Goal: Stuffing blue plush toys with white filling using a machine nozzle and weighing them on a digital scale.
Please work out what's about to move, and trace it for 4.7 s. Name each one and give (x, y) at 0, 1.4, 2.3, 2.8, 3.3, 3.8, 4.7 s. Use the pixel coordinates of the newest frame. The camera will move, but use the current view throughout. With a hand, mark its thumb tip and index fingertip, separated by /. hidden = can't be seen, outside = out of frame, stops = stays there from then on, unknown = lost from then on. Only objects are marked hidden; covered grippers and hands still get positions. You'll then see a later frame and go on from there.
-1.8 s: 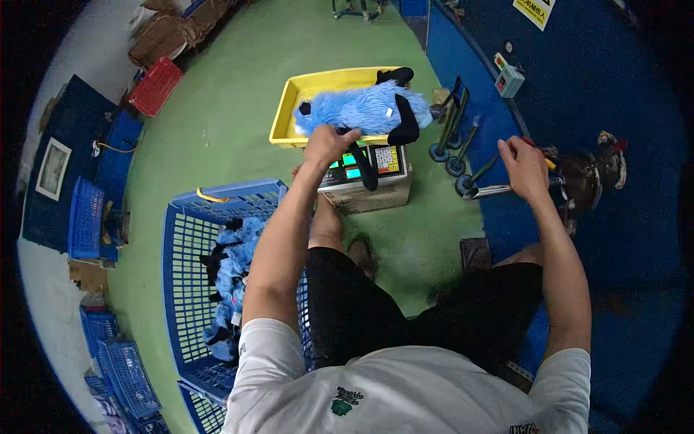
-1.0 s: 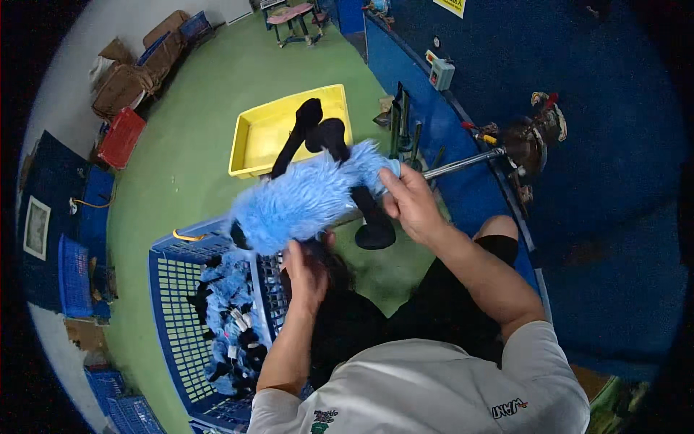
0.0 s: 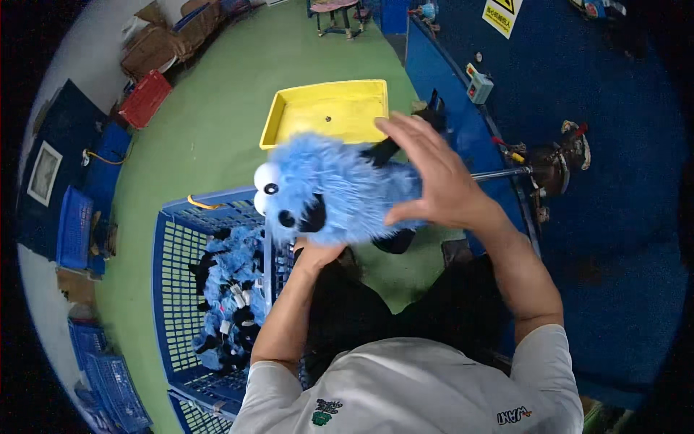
blue furry plush toy: hidden (224, 326) (212, 235) (301, 240) (353, 213) (470, 177) (469, 187)
left hand: (348, 219)/(347, 202) (223, 327)/(224, 325) (192, 247)/(187, 242) (296, 223)/(307, 215) (396, 199)/(381, 191) (440, 234)/(444, 209) (441, 207)/(446, 213)
right hand: (381, 217)/(386, 134) (369, 245)/(368, 244) (345, 257)/(341, 253) (356, 247)/(348, 230) (424, 195)/(417, 177) (533, 175)/(529, 164) (449, 163)/(452, 164)

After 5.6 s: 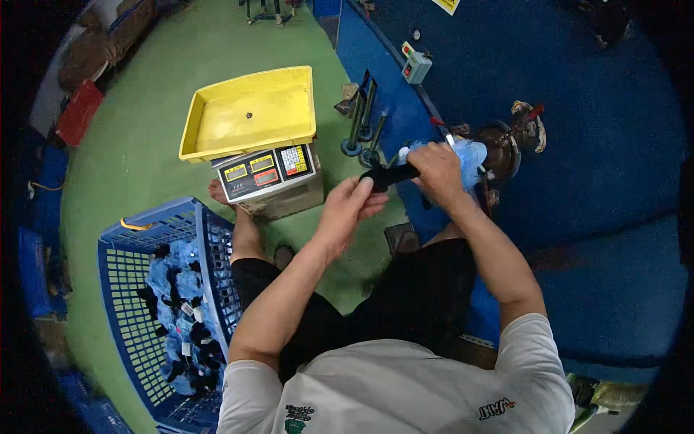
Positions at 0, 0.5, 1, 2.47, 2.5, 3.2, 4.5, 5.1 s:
blue furry plush toy: (447, 165) (425, 169) (437, 164) (447, 162) (447, 161) (440, 165) (444, 168) (420, 170)
left hand: (364, 185)/(370, 187) (354, 184)/(353, 183) (375, 173)/(376, 174) (381, 176)/(385, 179) (382, 174)/(387, 178) (355, 191)/(356, 189) (364, 176)/(367, 180) (322, 199)/(329, 200)
right hand: (414, 173)/(415, 162) (386, 175)/(388, 169) (409, 170)/(404, 162) (417, 154)/(423, 154) (417, 155)/(422, 155) (402, 159)/(408, 161) (412, 169)/(413, 161) (381, 183)/(381, 171)

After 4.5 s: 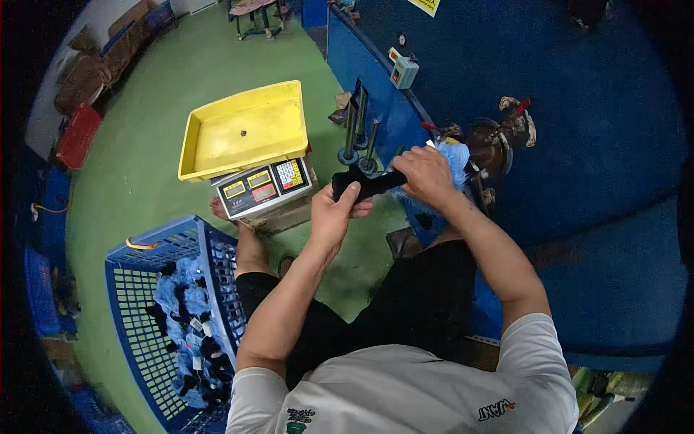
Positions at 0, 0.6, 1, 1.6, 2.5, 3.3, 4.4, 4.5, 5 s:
blue furry plush toy: (436, 171) (412, 175) (387, 192) (389, 202) (447, 169) (443, 171) (387, 180) (407, 177) (399, 165)
left hand: (356, 185)/(360, 189) (316, 211)/(324, 211) (287, 229)/(319, 222) (376, 237)/(369, 222) (378, 211)/(384, 208) (368, 189)/(368, 188) (347, 204)/(329, 182) (369, 192)/(352, 169) (358, 162)/(353, 160)
right hand: (405, 174)/(405, 167) (374, 191)/(373, 179) (353, 205)/(349, 184) (357, 168)/(360, 162) (407, 178)/(406, 164) (402, 182)/(406, 169) (360, 134)/(378, 142) (396, 125)/(413, 129) (406, 169)/(400, 148)

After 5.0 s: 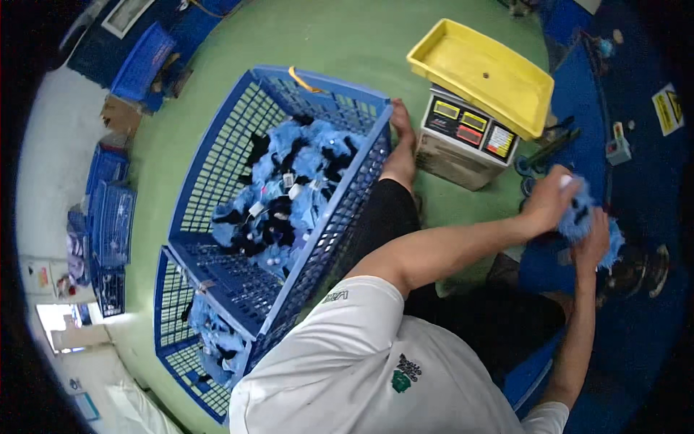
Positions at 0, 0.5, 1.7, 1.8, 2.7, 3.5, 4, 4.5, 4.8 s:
blue furry plush toy: (583, 219) (584, 225) (570, 224) (574, 221) (587, 227) (576, 219) (579, 226) (578, 218) (572, 211)
left hand: (573, 190)/(565, 183) (574, 201)/(567, 187) (543, 196)/(547, 194) (550, 185)/(553, 185) (573, 214)/(571, 185) (558, 213)/(560, 182) (558, 223)/(558, 191) (550, 219)/(554, 185) (539, 207)/(535, 183)
right hand: (578, 224)/(587, 205) (576, 222)/(584, 205) (571, 215)/(575, 213) (572, 214)/(576, 213) (589, 218)/(596, 206) (597, 205)/(598, 218) (597, 208)/(597, 218) (598, 205)/(597, 216) (591, 198)/(590, 208)

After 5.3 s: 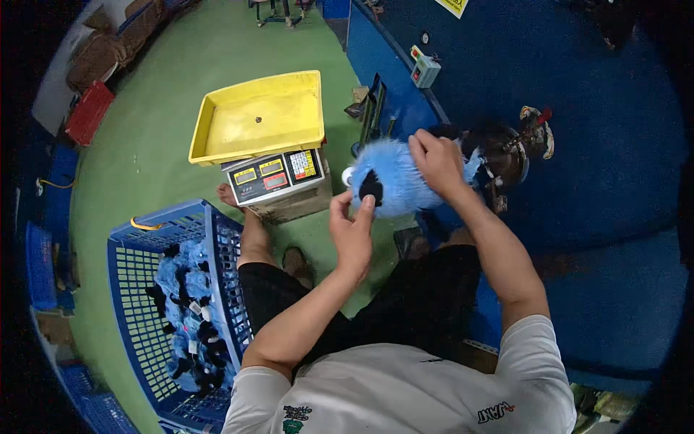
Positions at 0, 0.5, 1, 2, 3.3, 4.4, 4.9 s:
blue furry plush toy: (403, 176) (391, 181) (413, 175) (380, 182) (371, 178) (352, 175) (348, 181)
left hand: (383, 195)/(373, 189) (372, 197)/(353, 175) (393, 205)/(373, 180) (338, 195)/(331, 180) (372, 199)/(360, 180) (374, 201)/(361, 189) (366, 206)/(353, 194)
right hand: (428, 136)/(435, 144) (407, 140)/(416, 147) (425, 141)/(433, 147) (376, 156)/(389, 159) (383, 153)/(395, 159) (387, 156)/(398, 159) (380, 159)/(387, 159)

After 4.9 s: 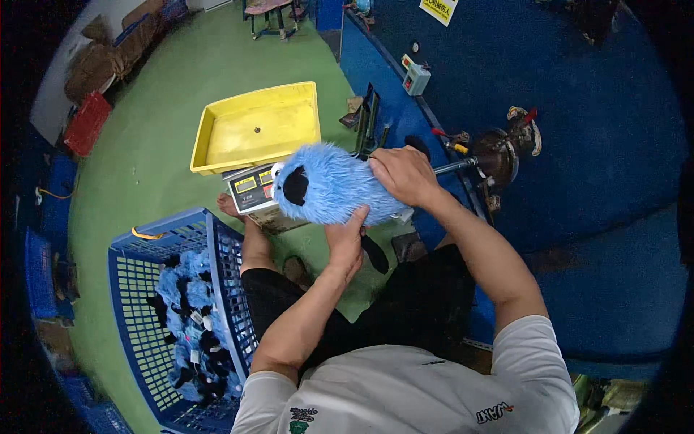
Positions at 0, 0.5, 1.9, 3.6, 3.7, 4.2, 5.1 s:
blue furry plush toy: (345, 187) (320, 173) (258, 134) hidden hidden hidden hidden
left hand: (363, 210)/(350, 199) (329, 197)/(322, 190) (211, 175)/(216, 179) (258, 304)/(244, 274) (259, 304)/(244, 274) (266, 294)/(255, 271) (244, 280)/(250, 250)
right hand: (375, 163)/(382, 164) (377, 154)/(372, 145) (411, 140)/(422, 148) (306, 265)/(298, 263) (305, 267)/(296, 264) (284, 287)/(281, 285) (311, 272)/(306, 270)

